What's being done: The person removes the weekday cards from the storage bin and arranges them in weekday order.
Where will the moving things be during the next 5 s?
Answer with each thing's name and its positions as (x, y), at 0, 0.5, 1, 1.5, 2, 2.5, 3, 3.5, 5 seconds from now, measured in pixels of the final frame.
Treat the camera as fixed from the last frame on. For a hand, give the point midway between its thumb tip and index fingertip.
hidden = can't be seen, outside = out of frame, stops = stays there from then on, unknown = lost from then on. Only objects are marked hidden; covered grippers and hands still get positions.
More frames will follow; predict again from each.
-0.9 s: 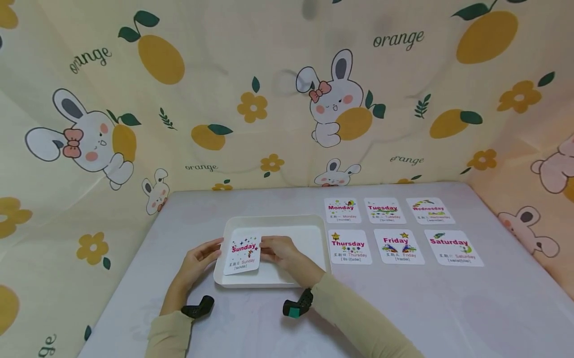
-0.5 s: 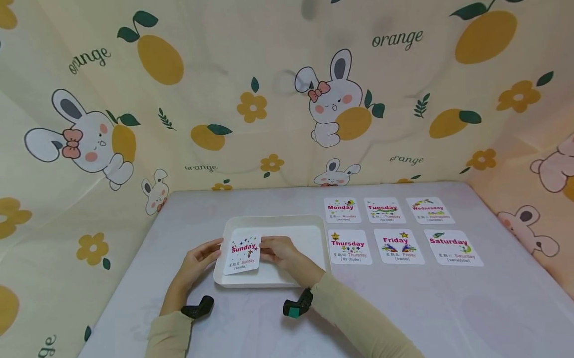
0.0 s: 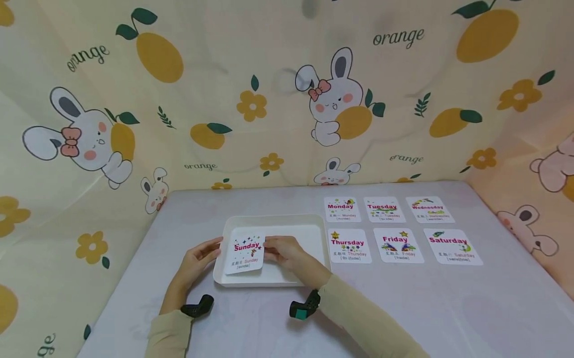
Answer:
Sunday flashcard: (245, 254) (251, 252) (256, 254) (268, 256) (284, 255) (299, 256) (320, 258) (334, 261) (361, 284)
right hand: (268, 241) (276, 240) (281, 242) (292, 242) (310, 242) (324, 244) (342, 249) (356, 252) (382, 276)

